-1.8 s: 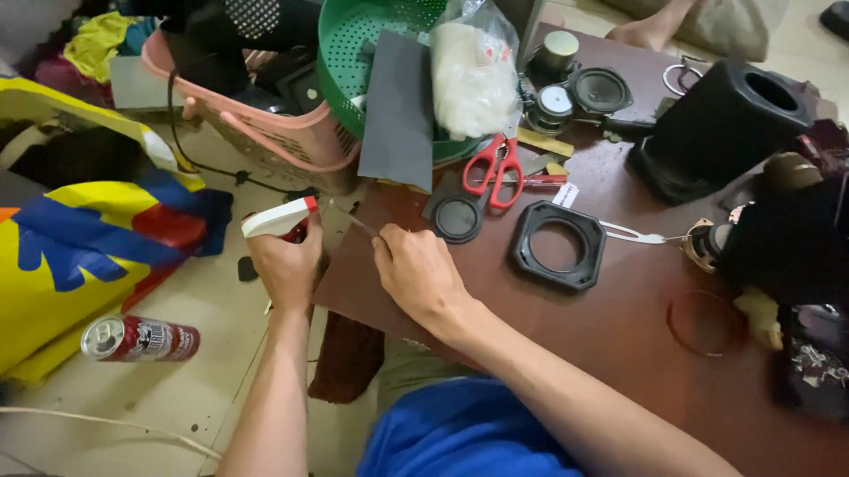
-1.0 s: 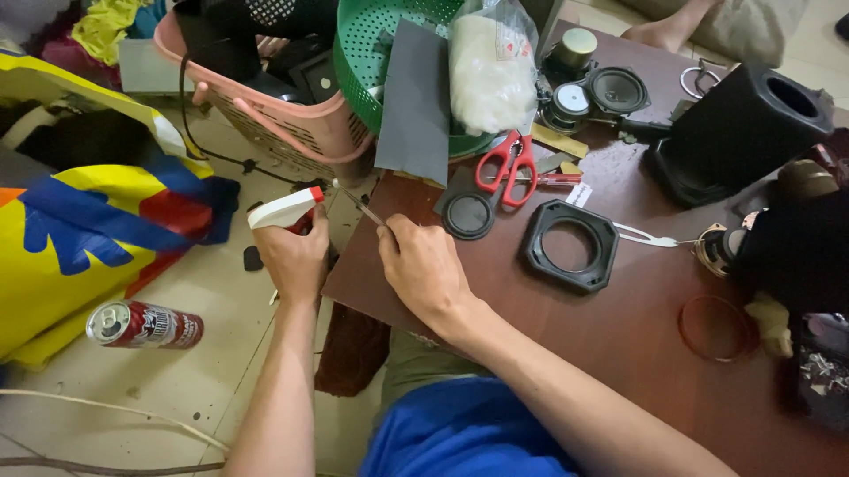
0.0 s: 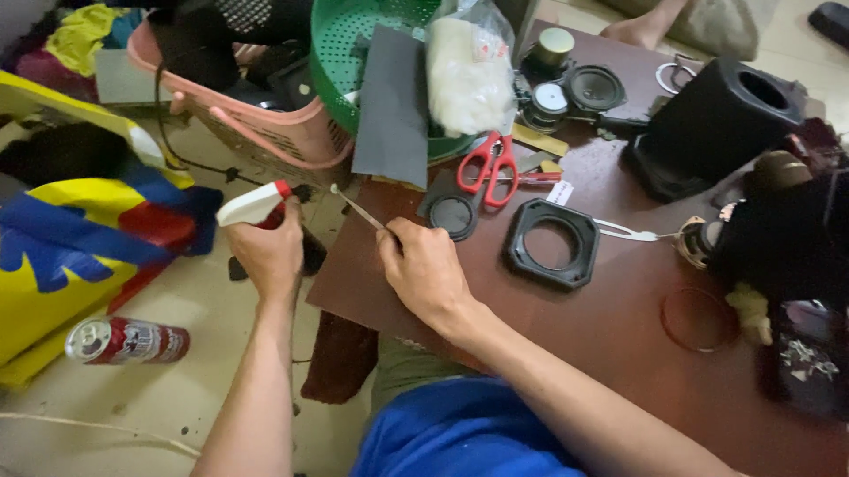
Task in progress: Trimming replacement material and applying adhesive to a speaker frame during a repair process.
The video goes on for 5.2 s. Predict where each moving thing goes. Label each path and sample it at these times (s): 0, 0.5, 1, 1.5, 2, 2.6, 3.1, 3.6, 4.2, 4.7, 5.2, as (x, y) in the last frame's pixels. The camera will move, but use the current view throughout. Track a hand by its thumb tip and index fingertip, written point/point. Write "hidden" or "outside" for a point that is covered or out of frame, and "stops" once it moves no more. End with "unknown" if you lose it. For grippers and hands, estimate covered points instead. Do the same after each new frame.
spray bottle with white and red trigger head: (272, 219) (295, 209) (304, 215) stops
metal tweezers with cotton tip: (367, 217) (535, 232) (559, 258) (520, 246) (512, 235) (515, 224) (516, 227) (506, 221) (486, 210) (499, 215) (486, 212)
left hand: (294, 201)/(254, 208) (282, 223)/(269, 267) (555, 263)/(577, 249) (537, 234)/(545, 233) (539, 234)/(541, 229) (537, 220)/(538, 220) (543, 218)/(539, 223) (538, 214)/(533, 216) (511, 205)/(502, 207) (527, 211)/(514, 212) (516, 204)/(506, 207)
right hand: (386, 236)/(384, 245) (544, 263)/(518, 274) (566, 282)/(554, 301) (525, 299)/(586, 229) (518, 274)/(596, 207) (517, 277)/(593, 206) (518, 280)/(590, 208) (520, 279)/(594, 207) (517, 280)/(591, 207) stops

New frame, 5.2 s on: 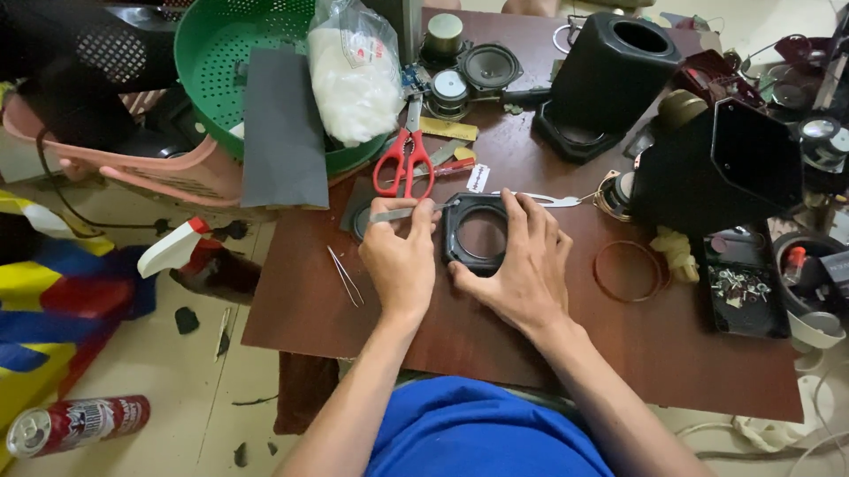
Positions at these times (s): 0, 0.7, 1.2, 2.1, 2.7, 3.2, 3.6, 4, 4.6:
metal tweezers with cotton tip: (403, 213) (405, 210) (425, 218) (427, 216) (416, 227) (427, 231) (432, 230) (449, 233) (456, 201)
left hand: (430, 200)/(422, 205) (435, 196)/(427, 202) (449, 198)/(444, 205) (456, 204)/(451, 205) (444, 211)/(437, 216) (454, 217)/(448, 221) (454, 214)/(451, 221) (468, 215)/(467, 219) (487, 205)/(479, 204)

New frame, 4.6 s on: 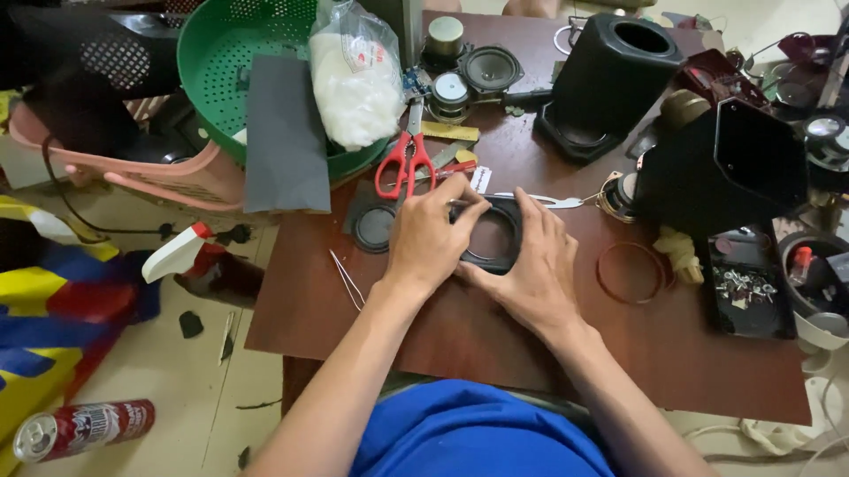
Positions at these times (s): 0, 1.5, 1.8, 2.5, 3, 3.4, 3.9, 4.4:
metal tweezers with cotton tip: (456, 204) (471, 260) (457, 259) (433, 250) (436, 248) (436, 237) (411, 240) (427, 269)
left hand: (487, 208)/(479, 207) (497, 258)/(485, 260) (486, 256)/(477, 257) (453, 246)/(444, 245) (449, 237)/(440, 241) (452, 223)/(446, 227) (437, 230)/(425, 232) (462, 263)/(451, 267)
right hand: (463, 269)/(519, 188) (487, 276)/(523, 187) (484, 277)/(523, 187) (478, 275)/(527, 187) stops

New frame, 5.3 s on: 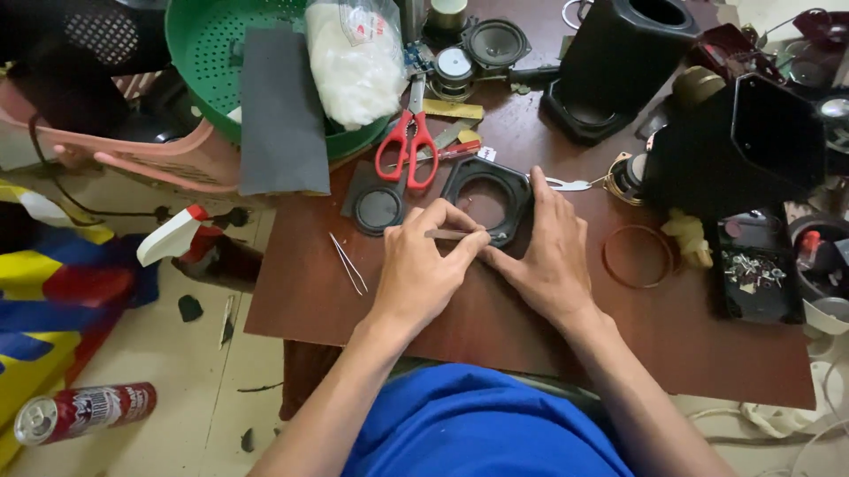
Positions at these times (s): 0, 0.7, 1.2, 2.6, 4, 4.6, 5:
metal tweezers with cotton tip: (451, 235) (459, 235) (442, 224) (453, 241) (415, 228) (442, 243) (447, 248)
left hand: (488, 239)/(474, 234) (492, 235)/(482, 235) (479, 223)/(466, 226) (488, 233)/(482, 237) (443, 215)/(436, 219) (456, 223)/(451, 226) (462, 226)/(457, 232)

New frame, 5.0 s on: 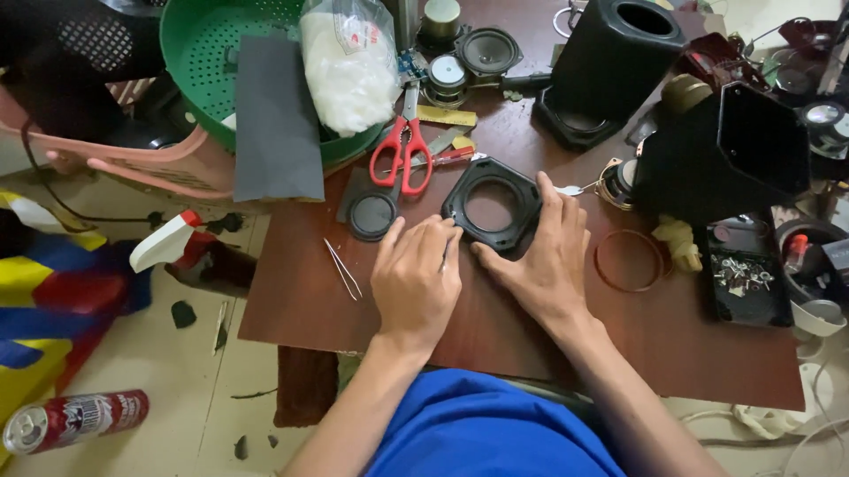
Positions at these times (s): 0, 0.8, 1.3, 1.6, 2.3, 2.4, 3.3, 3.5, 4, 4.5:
metal tweezers with cotton tip: (444, 252) (439, 237) (434, 236) (409, 218) (429, 240) (431, 242) (461, 256) (460, 256) (455, 260) (453, 250)
black square speaker frame: (492, 204) (493, 202) (494, 199) (478, 222) (503, 204) stops
left hand: (460, 230)/(454, 236) (457, 217)/(453, 218) (452, 222)/(447, 226) (436, 207)/(431, 213) (460, 228)/(452, 236) (466, 232)/(458, 237) (482, 248)/(478, 249) (480, 245)/(475, 250) (481, 250)/(474, 252) (476, 242)/(468, 245)

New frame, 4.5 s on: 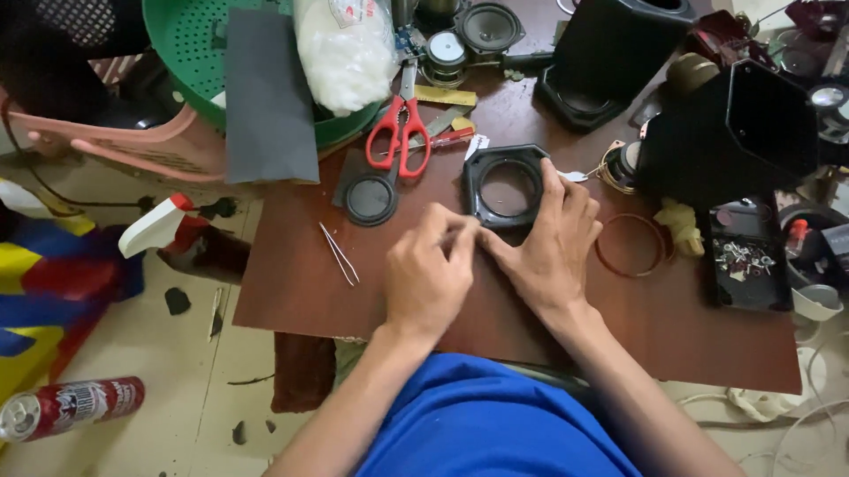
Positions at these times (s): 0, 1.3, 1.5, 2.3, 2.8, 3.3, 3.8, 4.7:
metal tweezers with cotton tip: (451, 237) (461, 238) (463, 237) (404, 210) (423, 220) (431, 219) (411, 222) (424, 217)
black square speaker frame: (508, 187) (508, 187) (510, 184) (510, 202) (493, 203) (495, 206) (501, 202) (499, 196)
left hand: (475, 229)/(466, 231) (484, 229)/(475, 235) (480, 227)/(474, 236) (427, 195)/(414, 202) (452, 199)/(441, 210) (454, 208)/(442, 214) (449, 216)/(439, 222) (448, 210)/(433, 211)
right hand: (477, 238)/(545, 156) (480, 235)/(546, 155) (481, 235)/(547, 151) (572, 184)/(548, 240) (461, 248)/(537, 161) (471, 252)/(528, 160) (474, 246)/(518, 168) (483, 214)/(491, 212)

